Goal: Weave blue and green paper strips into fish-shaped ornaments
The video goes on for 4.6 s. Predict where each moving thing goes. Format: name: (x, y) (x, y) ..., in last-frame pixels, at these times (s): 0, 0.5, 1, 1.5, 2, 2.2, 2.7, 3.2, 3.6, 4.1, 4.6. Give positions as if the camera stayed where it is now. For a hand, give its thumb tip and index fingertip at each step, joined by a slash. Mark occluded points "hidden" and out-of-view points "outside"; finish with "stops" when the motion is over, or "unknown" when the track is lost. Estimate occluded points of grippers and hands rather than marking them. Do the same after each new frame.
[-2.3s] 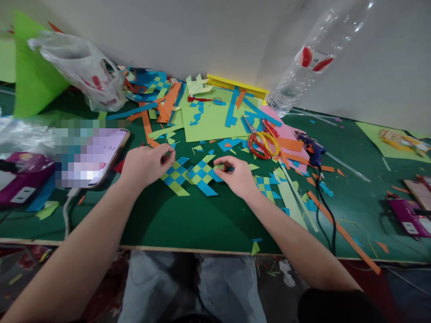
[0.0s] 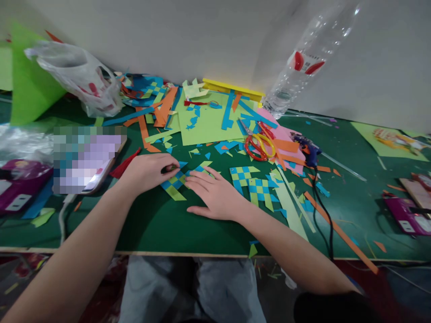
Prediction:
dark blue hot glue gun: (308, 147) (308, 147) (308, 147) (312, 148) (308, 125) (273, 135) (237, 150) stops
right hand: (187, 211)/(184, 185) (205, 189)/(202, 167) (323, 140)/(322, 136) (316, 153)/(319, 158) (309, 133)/(314, 132) (266, 146)/(281, 134) (245, 160)/(246, 144) (245, 161)/(242, 146) stops

